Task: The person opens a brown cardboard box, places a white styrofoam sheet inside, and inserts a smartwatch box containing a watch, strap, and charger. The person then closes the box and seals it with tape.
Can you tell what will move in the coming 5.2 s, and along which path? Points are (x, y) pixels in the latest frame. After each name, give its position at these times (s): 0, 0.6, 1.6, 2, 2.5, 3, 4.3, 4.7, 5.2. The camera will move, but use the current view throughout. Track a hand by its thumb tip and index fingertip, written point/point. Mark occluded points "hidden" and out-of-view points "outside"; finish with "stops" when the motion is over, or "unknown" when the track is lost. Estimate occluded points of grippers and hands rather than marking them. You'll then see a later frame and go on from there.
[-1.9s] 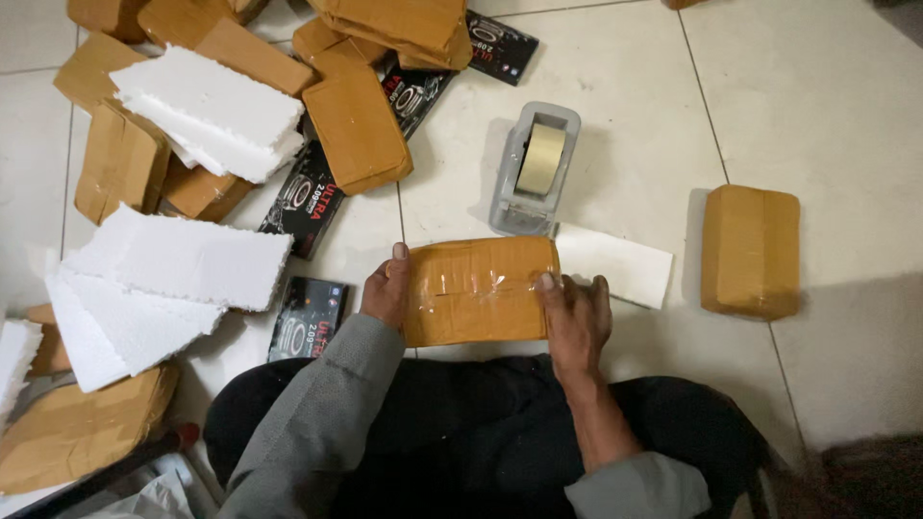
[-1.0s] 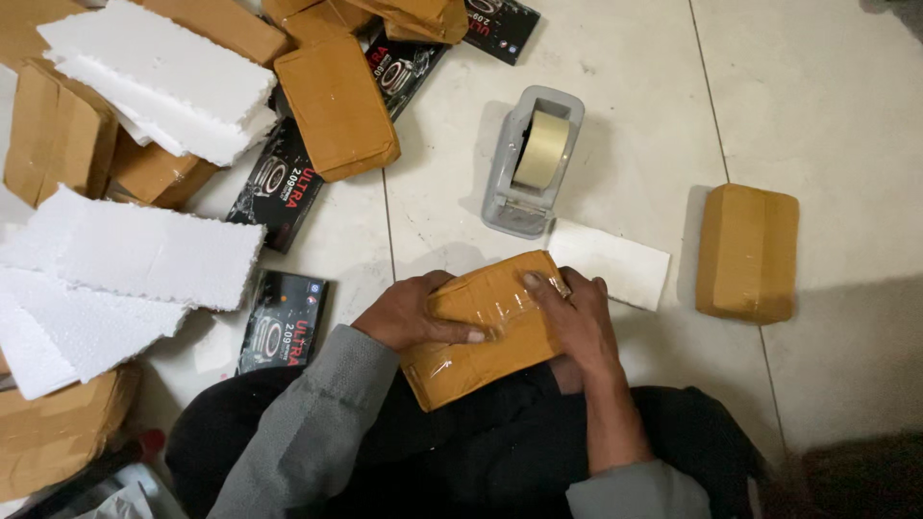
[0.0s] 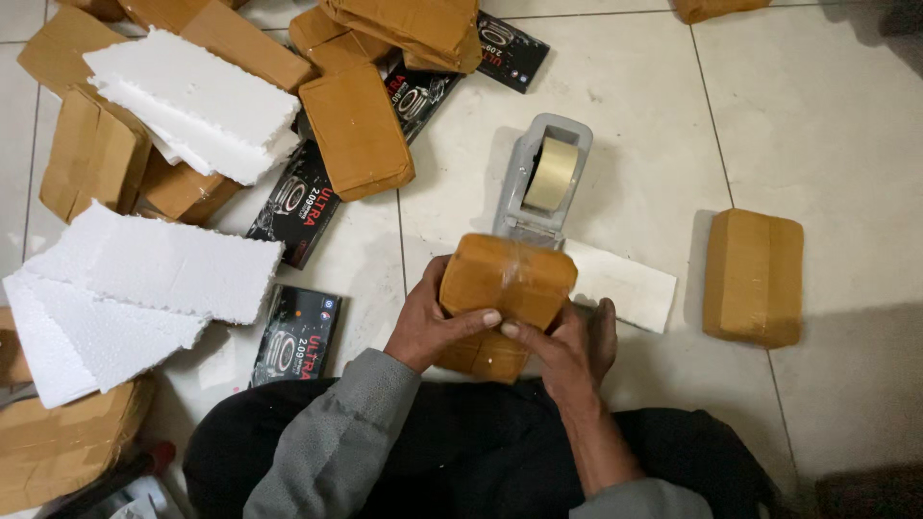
brown cardboard box with clear-taped seam: (500, 306) (479, 298) (487, 320) (509, 322) (504, 322) (466, 314) (418, 294) (434, 274) (445, 253)
left hand: (497, 316)/(471, 261) (497, 317)/(468, 274) (522, 370)/(481, 302) (533, 394)/(490, 305) (537, 394)/(474, 296) (497, 320)/(475, 291) (366, 261)/(373, 263) (391, 283)/(391, 272) (415, 284)/(397, 267)
right hand: (512, 324)/(520, 287) (494, 327)/(528, 290) (508, 313)/(527, 263) (535, 292)/(544, 268) (581, 281)/(547, 267) (559, 274)/(532, 262) (460, 322)/(468, 307) (498, 316)/(498, 298) (521, 306)/(530, 261)

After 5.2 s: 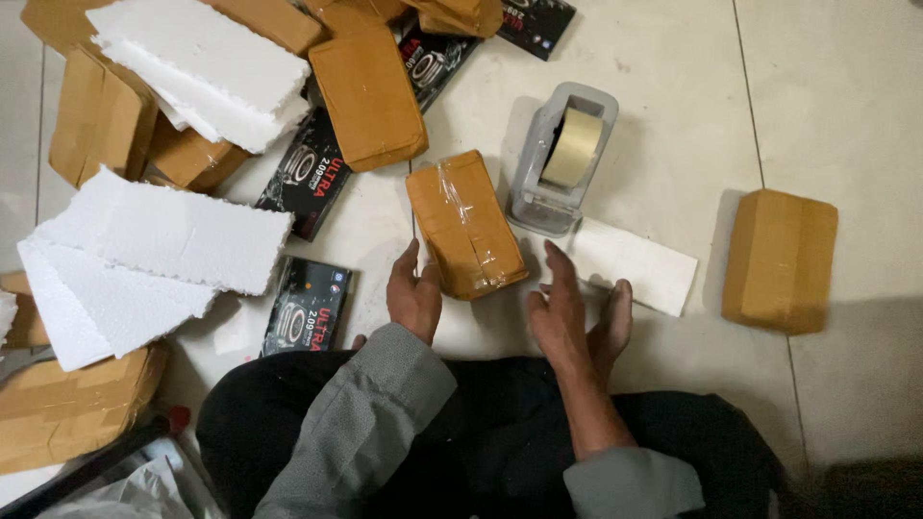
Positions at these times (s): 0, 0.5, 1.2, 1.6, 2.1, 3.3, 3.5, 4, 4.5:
strip of clear tape: hidden hidden (551, 202) (552, 241) (546, 261) (424, 293) stops
left hand: (428, 274)/(411, 255) (436, 282)/(431, 261) (488, 231)/(528, 222) (514, 208)/(531, 206) (557, 228)/(547, 232) (424, 268)/(421, 257) stops
right hand: (536, 299)/(547, 254) (553, 280)/(547, 272) (558, 175)/(559, 193) (543, 273)/(538, 283) (536, 297)/(539, 297) (439, 335)/(460, 327) (445, 331)/(464, 322) (454, 322)/(477, 313) (450, 324)/(483, 318)

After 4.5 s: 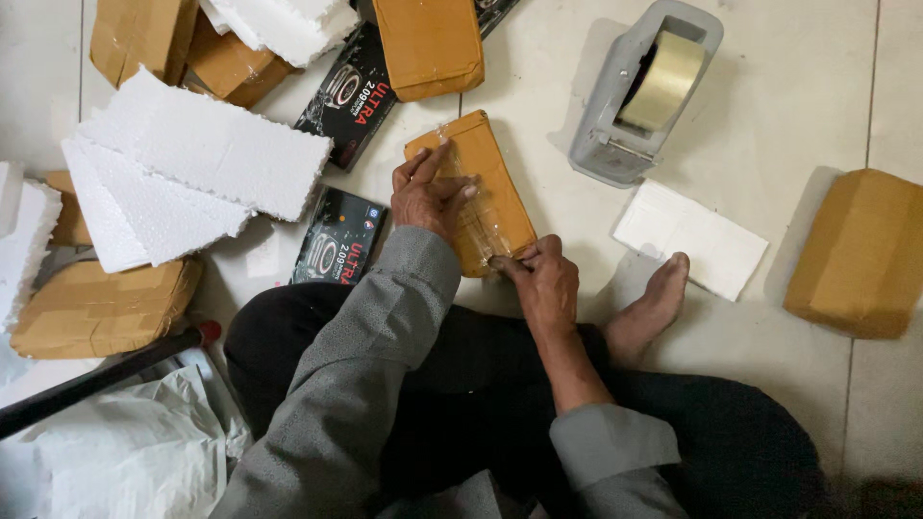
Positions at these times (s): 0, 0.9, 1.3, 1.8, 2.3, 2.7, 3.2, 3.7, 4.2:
brown cardboard box with clear-taped seam: (472, 193) (471, 192) (464, 186) (478, 203) (509, 222) (547, 244) (549, 234) (561, 228) (556, 274)
left hand: (471, 196)/(472, 177) (457, 184)/(415, 126) (396, 126)/(425, 131) (454, 150)/(441, 140) (503, 175)/(456, 171) (455, 156)/(481, 174) (464, 152)/(454, 163) (531, 193)/(496, 165) (570, 267)/(556, 228)
right hand: (498, 258)/(534, 255) (490, 262)/(495, 214) (429, 230)/(443, 149) (447, 249)/(459, 173) (592, 263)/(596, 253) (673, 213)/(643, 206) (659, 171)/(636, 184) (602, 196)/(629, 180) (578, 202)/(650, 129)

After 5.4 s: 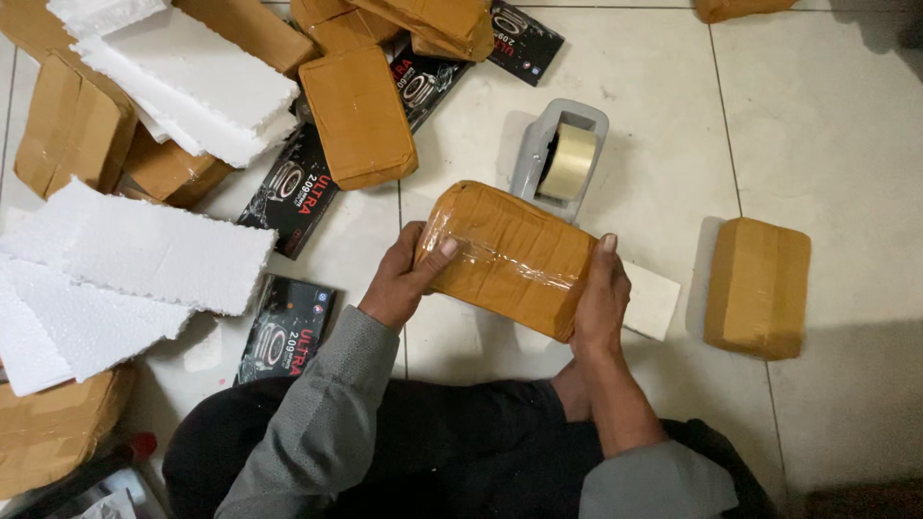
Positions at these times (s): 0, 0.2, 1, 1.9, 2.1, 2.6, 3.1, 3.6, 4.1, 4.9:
brown cardboard box with clear-taped seam: (509, 259) (504, 278) (507, 277) (503, 299) (558, 267) (800, 288) (839, 267) (876, 281) stops
brown cardboard box with loose flaps: (358, 117) (358, 117) (358, 117) (358, 117) (358, 117) (358, 117) (358, 117) (375, 104) (494, 220) (470, 328)
brown tape-wrapped cardboard box: (757, 287) (757, 287) (757, 287) (757, 287) (757, 287) (757, 287) (785, 271) (824, 280) stops
left hand: (450, 239)/(446, 234) (430, 223)/(440, 220) (463, 255)/(443, 254) (450, 235)/(441, 235) (379, 212)/(402, 208) (459, 253)/(449, 258) (459, 269)/(448, 268) (384, 153)/(346, 180) (488, 294)/(455, 240) (453, 362)/(416, 292)
right hand: (612, 233)/(583, 238) (600, 233)/(583, 244) (572, 246)/(566, 264) (481, 320)/(524, 269) (557, 273)/(585, 267) (814, 284)/(864, 300) (742, 298)/(823, 246) (571, 347)/(577, 322) (550, 310)/(572, 294) (495, 357)/(502, 337)

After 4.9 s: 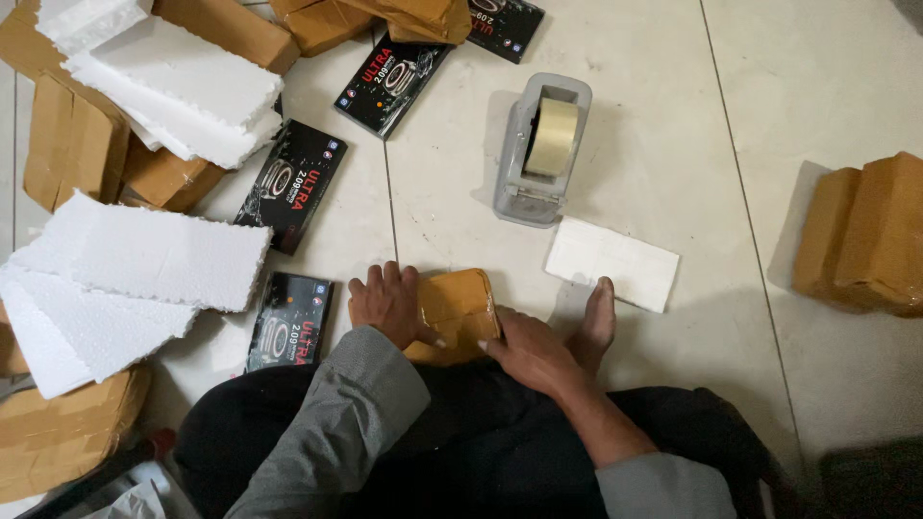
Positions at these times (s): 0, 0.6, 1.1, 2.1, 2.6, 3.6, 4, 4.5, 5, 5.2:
brown cardboard box with loose flaps: (450, 314) (493, 306) (466, 313) (451, 322) (461, 321) (466, 310) (469, 307) (450, 295) (449, 291) (448, 285)
left hand: (443, 349)/(404, 284) (485, 296)/(452, 237) (475, 294)/(454, 242) (488, 315)/(473, 293) (467, 310)/(468, 291) (426, 286)/(425, 269) (402, 267)/(408, 236) (428, 265)/(412, 229) (388, 239)/(389, 236) (392, 233)/(386, 235)
right hand: (482, 342)/(491, 322) (533, 262)/(540, 256) (511, 271)/(520, 237) (517, 278)/(523, 236) (495, 285)/(508, 264) (482, 328)/(558, 235) (539, 285)/(538, 262) (527, 276)/(534, 231) (479, 308)/(469, 286) (489, 315)/(493, 309)

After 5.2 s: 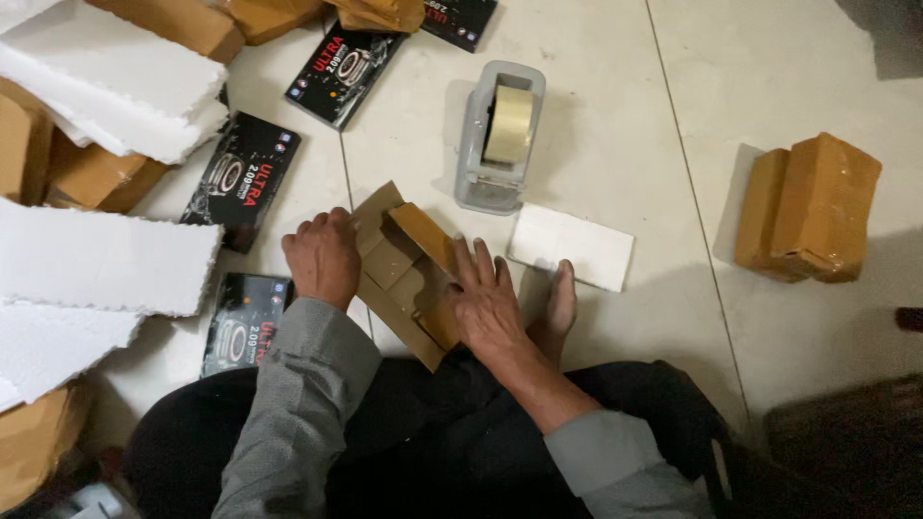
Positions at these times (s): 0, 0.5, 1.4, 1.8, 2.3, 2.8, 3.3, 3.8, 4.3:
brown cardboard box with loose flaps: (411, 274) (439, 282) (429, 288) (427, 286) (425, 311) (420, 291) stops
white styrofoam sheet: (113, 261) (113, 261) (86, 261) (131, 226) (461, 260) (396, 262) (415, 274) (422, 272) (436, 275)
left hand: (352, 225)/(346, 228) (360, 246)/(359, 235) (218, 286)/(148, 214) (41, 257)/(18, 237) (405, 200)/(410, 178) (345, 212)/(349, 202) (408, 238)/(403, 223) (428, 226)/(419, 219) (441, 272)/(427, 217)
right hand: (455, 304)/(459, 298) (468, 305)/(495, 301) (446, 348)/(479, 241) (446, 346)/(480, 238) (448, 334)/(460, 279) (461, 329)/(475, 232) (454, 314)/(463, 251) (467, 266)/(463, 213) (472, 254)/(463, 222)

